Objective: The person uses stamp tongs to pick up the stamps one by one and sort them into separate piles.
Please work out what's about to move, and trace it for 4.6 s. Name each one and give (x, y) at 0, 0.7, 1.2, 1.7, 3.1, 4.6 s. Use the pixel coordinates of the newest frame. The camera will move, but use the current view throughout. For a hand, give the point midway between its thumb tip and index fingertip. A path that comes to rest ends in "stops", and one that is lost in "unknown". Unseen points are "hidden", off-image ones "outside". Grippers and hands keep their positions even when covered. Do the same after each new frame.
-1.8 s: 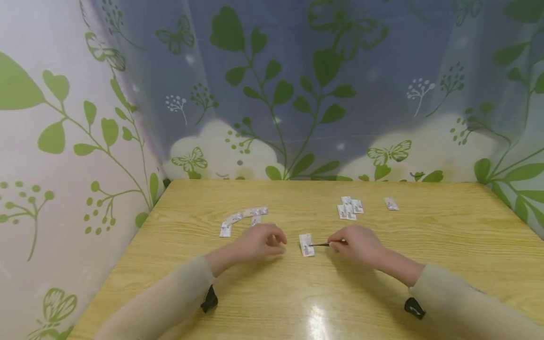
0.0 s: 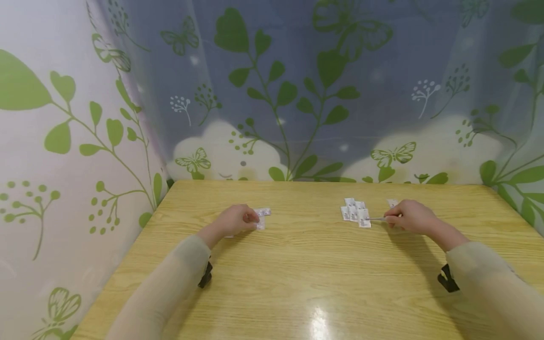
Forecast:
metal stamp tongs: (380, 219) (385, 213) (321, 221) (287, 222) (276, 224) (273, 222)
right hand: (379, 218) (382, 212) (324, 219) (291, 220) (282, 221) (278, 219)

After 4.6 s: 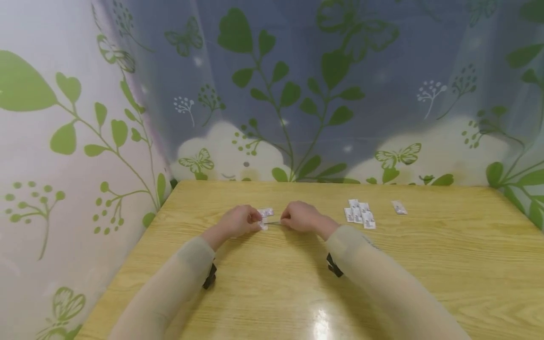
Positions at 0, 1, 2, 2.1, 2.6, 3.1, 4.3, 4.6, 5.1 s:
metal stamp tongs: (276, 223) (302, 223) (335, 263) (335, 263) (333, 259) (333, 258) (394, 234) (413, 230) (435, 218)
translucent printed stamp packet: (264, 224) (289, 222) (319, 264) (318, 264) (317, 266) (318, 265) (373, 236) (391, 231) (415, 219)
left hand: (263, 221) (263, 222) (312, 255) (312, 256) (311, 260) (311, 261) (231, 227) stops
right hand: (281, 220) (308, 223) (339, 259) (338, 258) (335, 257) (336, 255) (396, 232) (412, 227) (434, 216)

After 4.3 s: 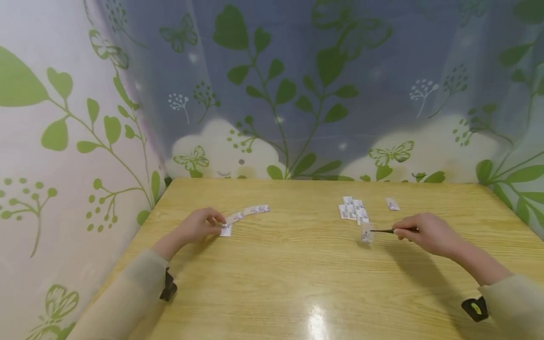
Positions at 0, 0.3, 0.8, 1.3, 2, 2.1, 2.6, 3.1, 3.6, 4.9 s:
metal stamp tongs: (387, 230) (405, 226) (427, 214) (411, 212) (417, 209) (413, 208) (359, 209) (305, 214) (265, 222) (242, 229)
translucent printed stamp packet: (366, 232) (384, 227) (407, 216) (394, 215) stops
right hand: (388, 229) (405, 223) (426, 212) (410, 210) (416, 209) (411, 207) (363, 208) (310, 213) (272, 221) (249, 227)

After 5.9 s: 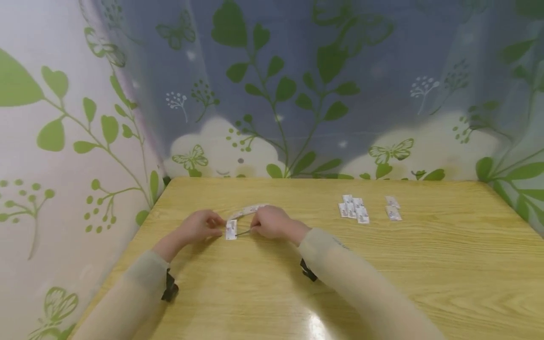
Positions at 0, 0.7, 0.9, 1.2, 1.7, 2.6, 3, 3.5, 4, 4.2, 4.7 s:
metal stamp tongs: (246, 231) (298, 237) (312, 246) (322, 258) (322, 262) (325, 262) (324, 251) (319, 250) (324, 254) stops
white printed stamp packet: (231, 230) (281, 233) (294, 244) (303, 255) (305, 262) (307, 264) (309, 262) (307, 261) stops
left hand: (226, 225) (255, 224) (272, 231) (294, 246) (304, 255) (302, 255) (301, 259) (302, 259) (302, 258) (302, 255) (302, 253)
right hand: (254, 228) (305, 233) (318, 243) (328, 253) (328, 256) (329, 257) (329, 250) stops

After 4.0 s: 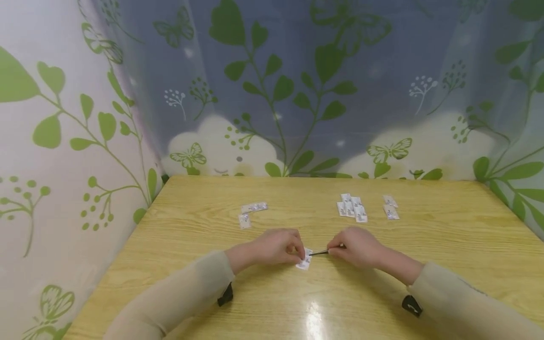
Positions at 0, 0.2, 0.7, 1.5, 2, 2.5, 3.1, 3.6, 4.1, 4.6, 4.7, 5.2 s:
metal stamp tongs: (322, 252) (320, 250) (320, 254) (333, 246) (356, 224) (359, 220) (363, 217) (343, 207) (298, 206) (272, 212) (268, 215) (260, 218)
white printed stamp packet: (304, 259) (304, 258) (304, 256) (314, 245) (338, 221) (342, 218) stops
left hand: (300, 257) (300, 254) (301, 251) (281, 234) (243, 219) stops
right hand: (326, 249) (324, 246) (323, 249) (336, 242) (358, 222) (359, 220) (363, 217) (345, 207) (302, 205) (277, 210) (273, 213) (265, 216)

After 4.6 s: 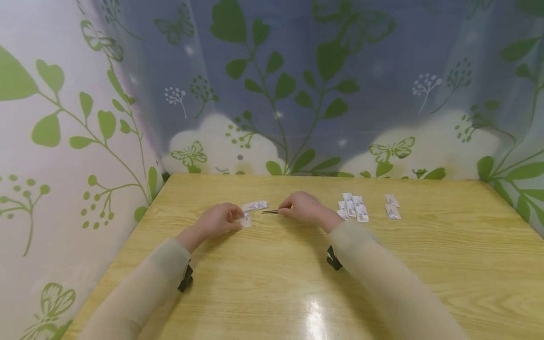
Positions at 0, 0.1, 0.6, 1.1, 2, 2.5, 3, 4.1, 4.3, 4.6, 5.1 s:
metal stamp tongs: (273, 212) (269, 214) (260, 217) (261, 219) (265, 221) (302, 227) (325, 255) (327, 261) (328, 255) (324, 247) (321, 246)
translucent printed stamp packet: (246, 219) (246, 219) (246, 220) (245, 220) (252, 221) (285, 229) (309, 257) (309, 261) (311, 261) (312, 257) (309, 256)
left hand: (244, 220) (244, 219) (243, 220) (244, 220) (249, 220) (274, 224) (300, 246) (303, 250) stops
right hand: (278, 209) (274, 212) (265, 216) (267, 217) (273, 217) (308, 227) (330, 250) (329, 255) (331, 250) (327, 244) (325, 242)

